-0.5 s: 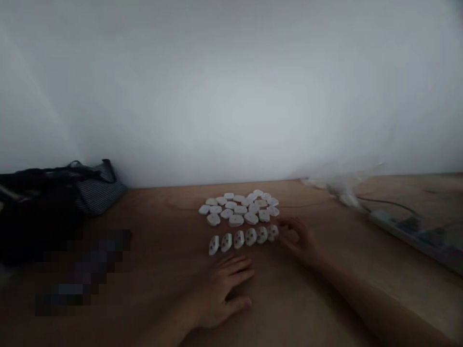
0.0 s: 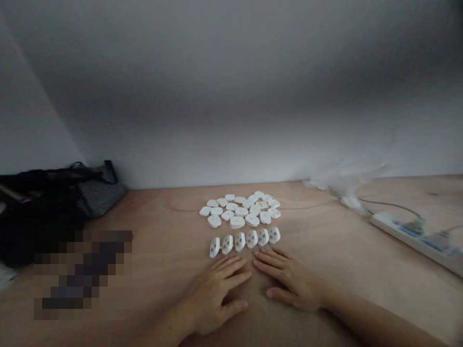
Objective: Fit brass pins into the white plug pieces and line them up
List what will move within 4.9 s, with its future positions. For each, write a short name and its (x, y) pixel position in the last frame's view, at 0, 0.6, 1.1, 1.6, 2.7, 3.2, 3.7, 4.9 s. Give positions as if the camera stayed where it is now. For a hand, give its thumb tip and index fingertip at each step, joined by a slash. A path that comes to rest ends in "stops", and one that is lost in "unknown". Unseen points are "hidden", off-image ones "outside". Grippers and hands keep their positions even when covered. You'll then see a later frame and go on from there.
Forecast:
white plug piece: (214, 247) (214, 247) (215, 246) (228, 261) (212, 252) stops
left hand: (246, 308)/(254, 273) (246, 309)/(256, 275) (218, 255)/(222, 233) (231, 271)/(233, 252) (216, 261)/(215, 242) (218, 258)/(220, 237) (230, 251)/(236, 230) (231, 256)/(230, 231)
right hand: (270, 299)/(254, 263) (269, 300)/(253, 263) (268, 291)/(258, 278) (269, 292)/(258, 277) (270, 292)/(258, 277) (269, 290)/(258, 276) (269, 291)/(259, 276) (274, 282)/(264, 265)

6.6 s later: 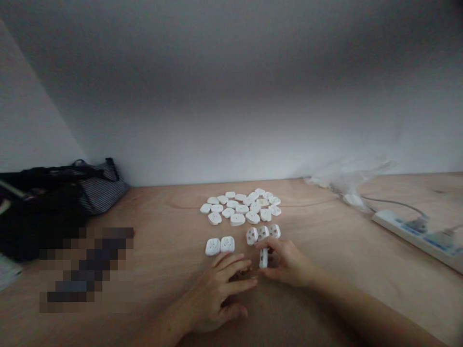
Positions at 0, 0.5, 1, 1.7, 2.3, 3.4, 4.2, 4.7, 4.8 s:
white plug piece: (263, 257) (256, 263) (260, 254) (240, 241) stops
white plug piece: (252, 235) (252, 235) (252, 235) (252, 235) (252, 235) (262, 261) (266, 259) (263, 264) (259, 264)
left hand: (249, 318)/(261, 284) (235, 303)/(249, 276) (233, 285)/(236, 283) (222, 272)/(230, 248) (226, 274)/(233, 251) (236, 284)/(244, 264) (243, 288)/(252, 268) (244, 277)/(248, 268) (246, 271)/(246, 267)
right hand: (263, 272)/(258, 251) (257, 281)/(249, 253) (263, 267)/(256, 239) (242, 249)/(240, 237) (250, 246)/(243, 230) (263, 282)/(249, 249) (268, 280)/(270, 256) (266, 286)/(260, 247) (264, 288)/(254, 250)

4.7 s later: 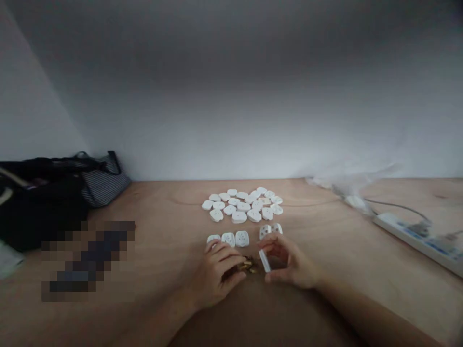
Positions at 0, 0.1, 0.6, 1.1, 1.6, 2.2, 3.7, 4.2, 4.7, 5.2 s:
white plug piece: (265, 261) (261, 261) (255, 268) (265, 254) (268, 237) (255, 236) stops
white plug piece: (265, 231) (265, 231) (265, 231) (265, 231) (265, 232) (265, 233) (273, 258) (273, 253) (271, 252) (256, 268)
left hand: (245, 274)/(249, 264) (247, 268)/(247, 263) (247, 263)/(248, 261) (244, 264)/(243, 264) (251, 289)/(258, 262) (236, 262)/(237, 243) (248, 297)/(258, 275) (249, 293)/(257, 274) (245, 273)/(249, 266) (251, 268)/(253, 268)
right hand: (268, 283)/(262, 245) (265, 285)/(256, 247) (256, 290)/(246, 255) (265, 267)/(257, 242) (267, 248)/(273, 237) (256, 246)/(255, 224) (279, 273)/(265, 250) (276, 269)/(265, 239) (275, 266)/(267, 240) (256, 291)/(250, 259)

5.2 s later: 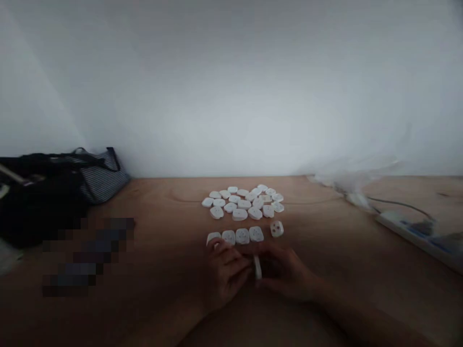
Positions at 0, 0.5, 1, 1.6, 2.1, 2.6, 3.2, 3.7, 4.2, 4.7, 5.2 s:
white plug piece: (258, 267) (273, 229) (269, 232) stops
white plug piece: (277, 228) (277, 228) (277, 228) (281, 228) (276, 251) (275, 248) (262, 263) (264, 261) (256, 264) (287, 231) (282, 235)
left hand: (252, 267)/(254, 266) (242, 268)/(244, 253) (237, 266)/(239, 243) (238, 267)/(239, 243) (238, 267)/(239, 243) (241, 261)/(244, 248) (244, 255)/(243, 261) (247, 262)/(248, 258) (249, 263)/(248, 268) (220, 260)/(222, 260) (232, 272)/(238, 245)
right hand: (258, 290)/(251, 258) (272, 238)/(271, 225) (273, 245)/(270, 217) (280, 236)/(280, 224) (279, 264)/(269, 236) (276, 263)/(270, 236) (264, 282)/(257, 254) (267, 279)/(262, 249) (262, 280)/(254, 255) (287, 238)/(286, 224) (279, 248)/(271, 226)

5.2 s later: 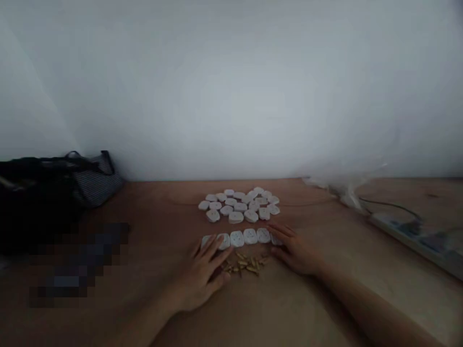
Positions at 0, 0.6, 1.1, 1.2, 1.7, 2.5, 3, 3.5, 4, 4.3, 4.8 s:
white plug piece: (208, 241) (208, 241) (208, 241) (208, 241) (208, 241) (208, 241) (211, 242) (242, 262) (246, 268) stops
pile of brass pins: (245, 264) (251, 259) (251, 253) (255, 253) (250, 260) (241, 259) stops
brass pin: hidden hidden hidden hidden hidden hidden hidden hidden hidden (222, 256) (239, 268)
left hand: (228, 276)/(234, 248) (254, 329)/(267, 279) (274, 310)/(280, 264) (264, 312)/(269, 265) (242, 307)/(248, 261) (238, 321)/(244, 268) (210, 246)/(213, 227) (245, 279)/(239, 239) (237, 269)/(232, 244) (218, 258)/(224, 258) (235, 266)/(235, 272)
right hand: (275, 250)/(267, 229) (278, 239)/(268, 222) (280, 233)/(273, 221) (279, 241)/(273, 224) (262, 261)/(260, 224) (270, 319)/(247, 266) (263, 280)/(253, 263) (244, 286)/(240, 250) (249, 288)/(242, 257) (251, 286)/(245, 259) (250, 284)/(245, 259)

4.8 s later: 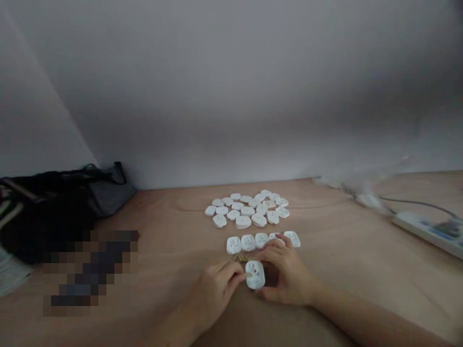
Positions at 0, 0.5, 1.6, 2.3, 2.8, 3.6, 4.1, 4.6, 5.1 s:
brass pin: hidden hidden (248, 265) (254, 273) (256, 268) (253, 267) stops
brass pin: hidden hidden hidden hidden hidden hidden (271, 262) (262, 271) (260, 273)
left hand: (243, 274)/(243, 281) (249, 276)/(247, 283) (243, 265)/(243, 272) (257, 270)/(250, 272) (263, 298)/(257, 260) (254, 289)/(256, 265) (255, 288)/(258, 265) (256, 288)/(257, 264) (262, 290)/(257, 264)
right hand: (261, 294)/(254, 266) (257, 296)/(254, 265) (261, 295)/(257, 262) (260, 307)/(252, 265) (263, 305)/(256, 261) (275, 264)/(273, 262) (274, 265)/(277, 264) (269, 273)/(266, 274) (268, 282)/(260, 283)

